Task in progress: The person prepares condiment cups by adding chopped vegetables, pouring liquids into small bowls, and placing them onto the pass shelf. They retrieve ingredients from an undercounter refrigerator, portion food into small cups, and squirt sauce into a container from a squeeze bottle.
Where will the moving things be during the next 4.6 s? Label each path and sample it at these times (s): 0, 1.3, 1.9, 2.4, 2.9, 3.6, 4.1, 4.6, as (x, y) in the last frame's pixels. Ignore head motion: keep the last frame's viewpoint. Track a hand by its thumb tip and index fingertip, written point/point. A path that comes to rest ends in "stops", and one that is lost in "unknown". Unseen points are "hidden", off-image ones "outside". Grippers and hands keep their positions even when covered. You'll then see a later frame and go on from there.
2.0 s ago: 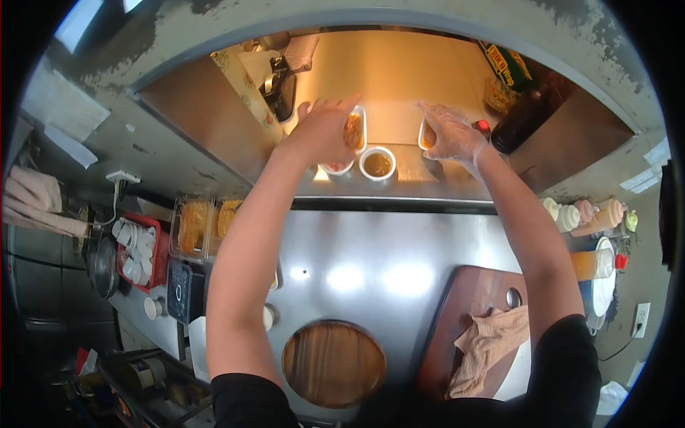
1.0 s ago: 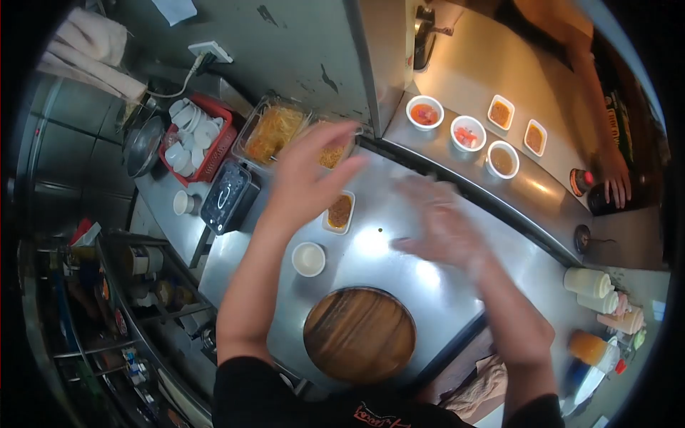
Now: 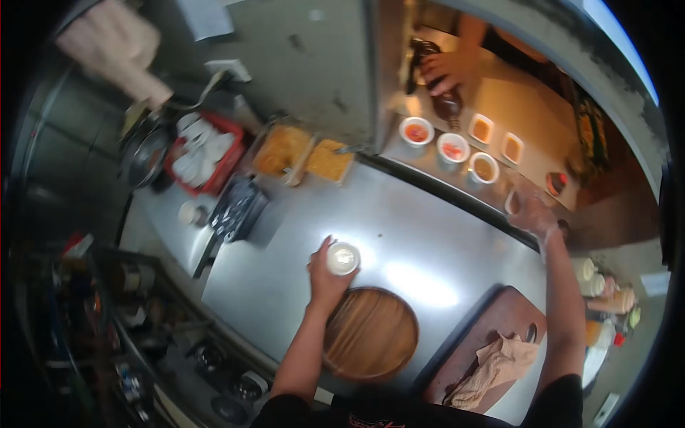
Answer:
round white ramekin: (342, 258) (380, 370) stops
steel refrigerator door: hidden hidden (344, 373) (341, 376) (339, 379) hidden hidden (285, 347)
left hand: (356, 271)/(328, 239) (393, 418)/(366, 412) outside/(321, 417) outside/(317, 414) (329, 427)/(314, 413) (277, 382)/(265, 373) unknown
right hand: (510, 219)/(515, 176) outside/(448, 421) (431, 402)/(429, 395) (442, 375)/(448, 369) (435, 375)/(444, 369) (414, 363)/(419, 354) unknown

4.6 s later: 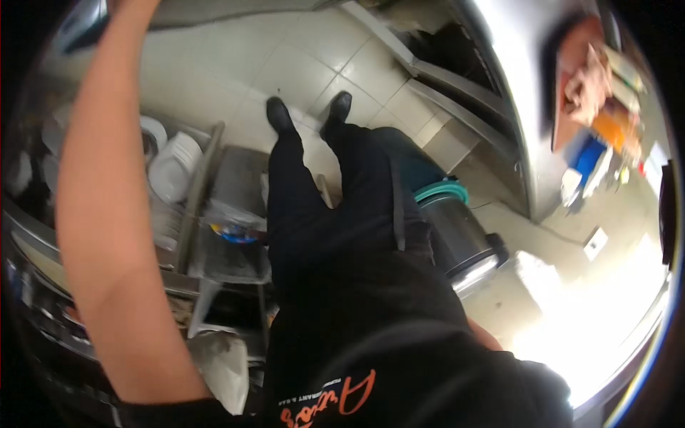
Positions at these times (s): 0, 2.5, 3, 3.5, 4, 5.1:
steel refrigerator door: (203, 11) hidden outside outside outside (284, 37)
black tub of shredded vegetables: hidden hidden hidden hidden (487, 56) (564, 219)

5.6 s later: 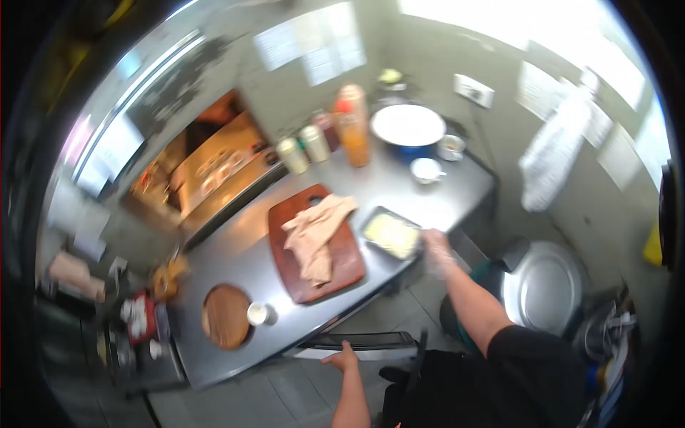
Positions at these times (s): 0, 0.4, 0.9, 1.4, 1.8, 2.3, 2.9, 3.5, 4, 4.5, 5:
round white ramekin: (258, 314) (258, 314) (258, 314) (258, 314) (258, 314) (258, 314) (256, 316) (356, 255) stops
steel refrigerator door: (353, 346) (353, 312) (362, 306) (362, 306) (362, 306) hidden hidden hidden hidden hidden hidden
black tub of shredded vegetables: (392, 234) (391, 230) (391, 230) (383, 228) (383, 226) (383, 226) (383, 226) (381, 226) (376, 224) (382, 229) (382, 228)
clear plastic lid: (392, 234) (391, 230) (391, 230) (383, 228) (383, 226) (383, 226) (383, 226) (376, 224) (369, 218) (396, 185) (353, 162)
metal tongs: hidden hidden hidden hidden hidden (415, 241) (415, 235) (417, 228) (414, 231) (425, 189) (400, 195)
reddish wooden cutting board: (316, 244) (316, 244) (316, 244) (316, 244) (312, 245) (304, 240) (300, 235) stops
left hand: (344, 342)/(320, 361) (342, 316)/(337, 332) (397, 265)/(393, 259) (395, 263)/(385, 248) (369, 273)/(344, 259) (306, 283)/(291, 264) (269, 316)/(247, 306) (370, 264)/(354, 239) (380, 265)/(368, 246) (379, 248)/(365, 249) (363, 269)/(347, 243)
right hand: (421, 234)/(422, 238) (542, 278)/(542, 275) (627, 340)/(634, 334) unknown

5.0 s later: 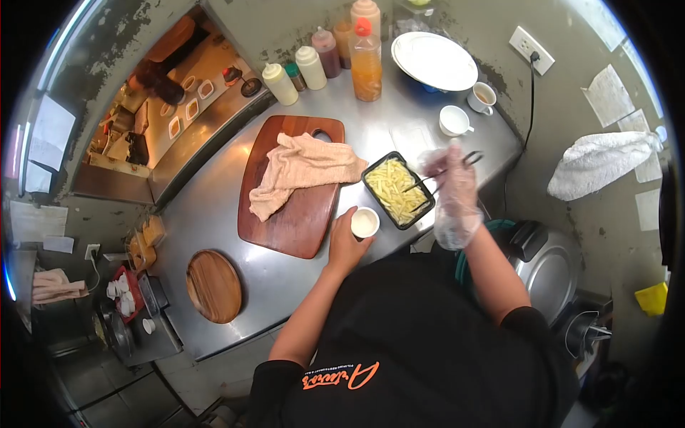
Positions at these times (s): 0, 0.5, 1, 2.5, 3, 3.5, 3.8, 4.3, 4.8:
round white ramekin: (365, 223) (357, 216) (377, 198) (386, 201) (354, 219) stops
clear plastic lid: (428, 157) (428, 157) (428, 157) (428, 157) (433, 150) (435, 146) (436, 144) (457, 167) (466, 224)
metal tongs: (441, 171) (426, 197) (442, 175) (429, 181) (515, 186) (599, 335) hidden hidden hidden
left hand: (372, 239)/(355, 208) (368, 230)/(346, 201) (384, 214)/(367, 180) (397, 216)/(376, 182) (366, 231)/(340, 204) (370, 161)/(364, 142) (404, 139)/(393, 125) (427, 159)/(427, 152) (431, 163)/(429, 152)
right hand: (455, 145)/(439, 159) (416, 206)/(416, 195) (435, 177)/(438, 173) (417, 190)/(420, 180) (523, 190)/(525, 186) (596, 342)/(591, 349) (600, 255)/(603, 250) (463, 196)/(461, 193) (455, 200)/(472, 202)

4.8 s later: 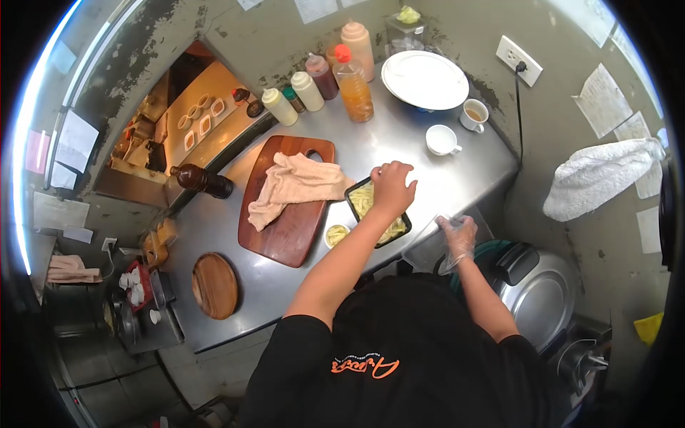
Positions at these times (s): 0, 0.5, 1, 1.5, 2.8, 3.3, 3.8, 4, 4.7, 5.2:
black tub of shredded vegetables: (377, 212) (377, 210) (380, 209) (425, 190) (486, 151) (492, 143) stops
clear plastic lid: (441, 244) (376, 210) (380, 209) (426, 188) (485, 150) (492, 143) stops
reddish wooden cutting board: (287, 200) (287, 200) (287, 200) (287, 200) (287, 200) (287, 200) (287, 200) (287, 200) (276, 204) (267, 210)
peach cloth: (293, 184) (293, 184) (293, 184) (293, 184) (293, 184) (293, 184) (293, 184) (298, 180) (284, 150) (265, 175)
red-capped bottle of orange liquid: (352, 86) (352, 86) (352, 86) (352, 86) (363, 62) (367, 58) (363, 46) stops
left hand: (411, 183)/(409, 172) (344, 206)/(348, 207) (365, 214)/(355, 201) (412, 187)/(402, 174) (374, 78)/(354, 73) (377, 71)/(359, 60) (346, 91)/(339, 89) (270, 164)/(262, 164) (251, 247)/(238, 248) (205, 286)/(194, 285)
right hand: (439, 220)/(458, 222) (415, 230)/(415, 227) (435, 194)/(443, 184) (463, 143)/(471, 141) (498, 138)/(505, 135) (446, 102)/(450, 94) (376, 47)/(362, 51) (355, 63)/(351, 72) (274, 149)/(266, 149) (181, 194)/(182, 154)

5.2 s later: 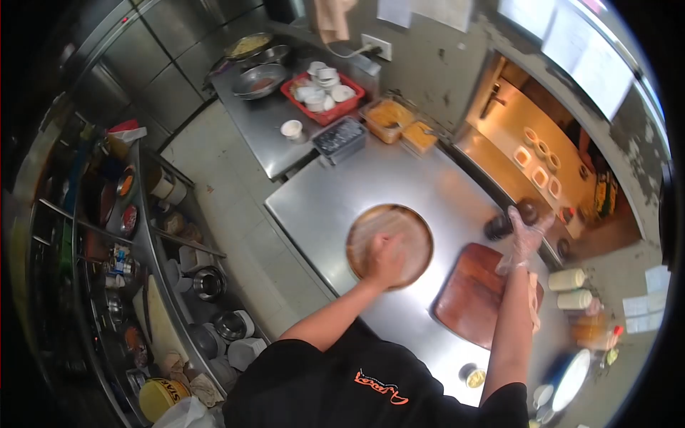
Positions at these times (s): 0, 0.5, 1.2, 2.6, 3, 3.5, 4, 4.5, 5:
round white ramekin: (474, 377) hidden hidden (516, 289) (546, 208) stops
reddish wooden cutting board: (482, 296) (482, 296) (482, 296) (482, 296) (482, 296) (489, 313) (497, 308) stops
peach cloth: (533, 303) (533, 303) (533, 303) (533, 303) (533, 303) (525, 315) (520, 318) stops
large dark sauce bottle: (512, 219) (435, 159) (375, 133) stops
metal spoon: hidden hidden hidden hidden (433, 133) (433, 133) (433, 133) (431, 134) (409, 107)
left hand: (400, 251)/(397, 235) (357, 235)/(355, 232) (256, 99)/(258, 104) (417, 257)/(417, 245) (420, 270)/(417, 258) (471, 294)/(475, 267) (384, 215)/(383, 213) (314, 86)/(311, 79) (314, 75)/(323, 63)
right hand: (512, 210)/(551, 208) (423, 151)/(456, 136) (366, 154)/(394, 144) (518, 294)/(532, 274) (541, 215)/(559, 207) (514, 320)/(535, 312) (508, 240)/(517, 232) (397, 129)/(401, 125) (399, 94)/(405, 91)

